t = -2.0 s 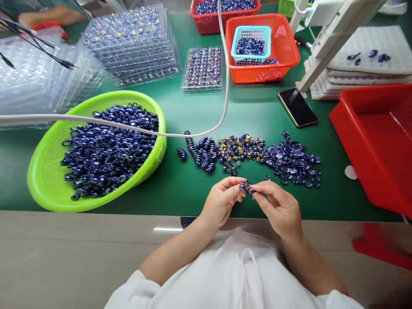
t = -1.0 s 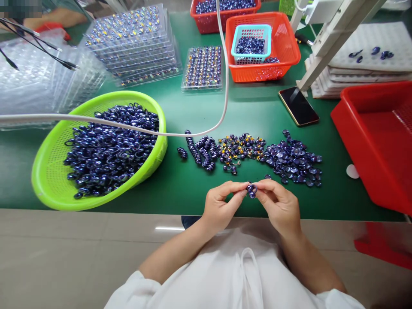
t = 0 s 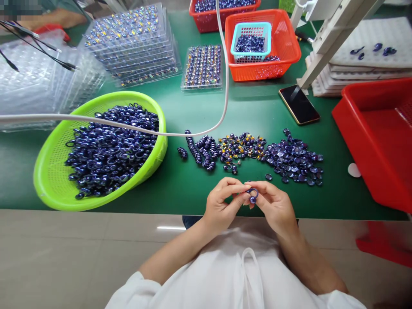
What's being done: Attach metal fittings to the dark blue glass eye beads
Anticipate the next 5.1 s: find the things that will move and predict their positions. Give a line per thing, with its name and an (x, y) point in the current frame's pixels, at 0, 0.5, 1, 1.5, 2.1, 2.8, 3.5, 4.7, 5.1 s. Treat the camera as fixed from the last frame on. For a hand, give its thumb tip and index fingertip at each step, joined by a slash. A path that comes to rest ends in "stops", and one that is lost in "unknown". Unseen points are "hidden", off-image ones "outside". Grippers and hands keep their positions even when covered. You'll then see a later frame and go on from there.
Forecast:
dark blue bead assembly with ring: (253, 196) (250, 192) (252, 193) (250, 201) (239, 199) hidden hidden hidden hidden
blue bead with gold fitting: hidden hidden hidden (249, 186) (249, 186) (249, 186) (250, 186) (247, 198) (244, 201)
left hand: (247, 195)/(251, 191) (249, 193)/(249, 191) (255, 202)/(249, 185) (259, 210)/(259, 196) (251, 214)/(246, 188) (124, 147)/(107, 137) (239, 189)/(240, 179) (246, 197)/(244, 187) (245, 196)/(241, 185)
right hand: (251, 194)/(246, 187) (257, 194)/(250, 187) (253, 196)/(248, 192) (251, 204)/(247, 203) (243, 203)/(237, 198) (263, 180)/(258, 167) (252, 186)/(250, 186) (251, 197)/(247, 196) (251, 200)/(244, 197)

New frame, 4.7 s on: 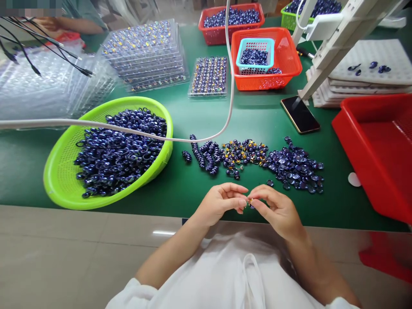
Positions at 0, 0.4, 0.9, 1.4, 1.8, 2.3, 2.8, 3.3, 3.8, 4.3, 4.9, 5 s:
blue bead with gold fitting: (249, 203) (247, 205) (244, 208) (249, 205) (250, 203) (245, 202) (255, 200) (248, 206) (247, 203) (242, 195) (244, 201) (245, 199)
dark blue ring housing: hidden hidden (236, 175) (239, 178) (242, 181) (246, 185) (246, 197) (246, 200) (245, 198) (240, 192) (244, 194) (245, 195)
left hand: (248, 202)/(246, 192) (248, 201)/(244, 190) (248, 210)/(243, 202) (237, 178)/(240, 178) (235, 180)/(240, 180) (248, 189)/(249, 182) (248, 202)/(249, 193) (247, 205)/(252, 198) (247, 202)/(253, 193) (243, 192)/(243, 190) (248, 196)/(248, 193) (250, 195)/(250, 192)
right hand: (253, 202)/(250, 201) (253, 205)/(246, 202) (249, 207)/(248, 212) (254, 202)/(255, 208) (256, 201)/(257, 206) (250, 205)/(248, 205) (258, 196)/(257, 201) (251, 199)/(252, 206) (246, 195)/(253, 201) (256, 194)/(255, 198) (250, 203)/(244, 201) (252, 201)/(248, 200)

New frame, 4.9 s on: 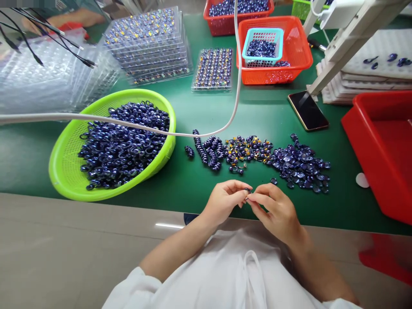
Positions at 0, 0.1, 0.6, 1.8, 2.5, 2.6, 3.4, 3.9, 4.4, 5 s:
blue bead with gold fitting: (247, 198) (248, 196) (252, 195) (253, 201) (251, 199) (252, 199) (252, 201) (250, 193) (250, 195) (243, 188)
dark blue round cap: (274, 181) (274, 181) (274, 181) (274, 181) (274, 181) (274, 181) (274, 181) (275, 182) (257, 186) (253, 191)
left hand: (251, 193)/(251, 190) (253, 193)/(254, 190) (253, 198)/(257, 191) (256, 196)/(253, 193) (252, 197)/(254, 194) (252, 197)/(254, 194) (251, 199)/(253, 197) (253, 192)/(251, 190) (254, 192)/(253, 188) (248, 187)/(246, 182)
right hand: (253, 200)/(247, 198) (255, 199)/(251, 198) (255, 194)/(257, 197) (260, 201)/(256, 196) (260, 199)/(255, 194) (260, 198)/(255, 194) (256, 197)/(253, 198) (275, 186)/(270, 180) (262, 190)/(258, 183) (255, 195)/(255, 192)

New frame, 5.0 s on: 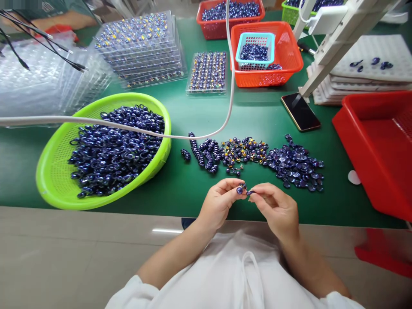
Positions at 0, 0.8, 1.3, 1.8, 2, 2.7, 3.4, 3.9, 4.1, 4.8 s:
blue bead with gold fitting: (241, 190) (249, 192) (247, 198) (249, 196) (246, 201) (248, 203) (227, 203) hidden hidden hidden
bunch of blue beads with gold fittings: (251, 151) (251, 151) (251, 151) (251, 151) (251, 151) (251, 151) (251, 151) (251, 151) (241, 154) (246, 182)
left hand: (245, 189)/(243, 183) (246, 196)/(249, 188) (244, 197)/(250, 193) (249, 201)/(250, 194) (248, 195)/(247, 195) (257, 212)/(260, 196) (235, 212)/(235, 191) (154, 154)/(131, 135) (224, 183)/(227, 168) (235, 185)/(240, 176)
right hand: (252, 196)/(252, 193) (251, 191)/(250, 188) (248, 196)/(244, 188) (253, 196)/(247, 190) (252, 198)/(247, 190) (251, 207)/(245, 205) (234, 210)/(223, 197) (251, 167)/(245, 155) (248, 150)/(246, 137) (270, 185)/(262, 173)

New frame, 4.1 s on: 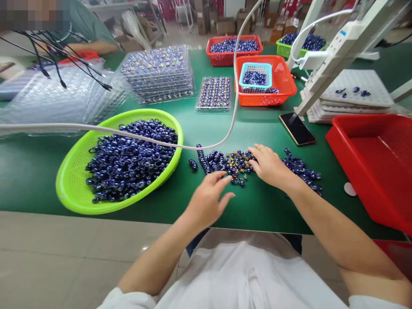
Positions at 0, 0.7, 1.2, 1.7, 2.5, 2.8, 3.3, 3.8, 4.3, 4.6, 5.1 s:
bunch of blue beads with gold fittings: (245, 164) (252, 190) (260, 186) (256, 180) stops
blue bead with gold fitting: hidden hidden hidden (266, 194) (259, 206) (256, 215) (256, 215) (259, 211) (258, 210) (257, 211) (256, 213)
left hand: (231, 191)/(233, 177) (239, 193)/(244, 185) (252, 201)/(254, 190) (256, 198)/(260, 188) (261, 209)/(258, 204) (260, 200)/(256, 197) (255, 198)/(251, 198) (256, 206)/(261, 204) (257, 213)/(255, 209) (259, 219)/(253, 216) (258, 214)/(254, 209)
right hand: (251, 160)/(249, 149) (273, 193)/(265, 182) (267, 201)/(266, 200) (270, 193)/(269, 190) (266, 211)/(265, 202) (262, 200)/(253, 192) (260, 217)/(259, 208) (266, 213)/(264, 207) (266, 212)/(262, 208) (264, 225)/(250, 207) (260, 213)/(257, 211)

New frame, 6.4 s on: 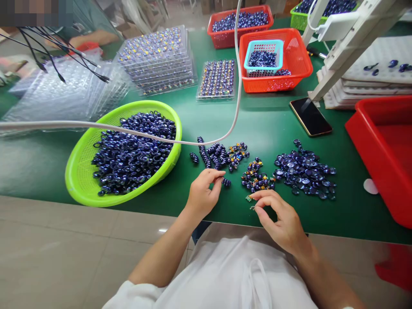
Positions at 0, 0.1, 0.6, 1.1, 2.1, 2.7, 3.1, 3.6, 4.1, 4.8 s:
dark blue ring housing: hidden (233, 182) (253, 190) (253, 196) (254, 199) (251, 196) (253, 199) (254, 202) (252, 201) (249, 198)
left hand: (222, 179)/(227, 175) (234, 184)/(235, 180) (252, 191)/(253, 188) (258, 201)/(256, 192) (252, 206)/(257, 200) (256, 203)/(254, 195) (255, 206)/(259, 198) (255, 207)/(261, 201) (255, 206)/(259, 199) (252, 200)/(250, 197)
right hand: (260, 208)/(259, 212) (258, 211)/(257, 214) (261, 209)/(259, 210) (263, 209)/(263, 213) (256, 200)/(263, 206) (256, 198)/(258, 203) (258, 200)/(257, 202) (259, 203)/(259, 208) (256, 199)/(259, 203) (261, 210)/(259, 206)

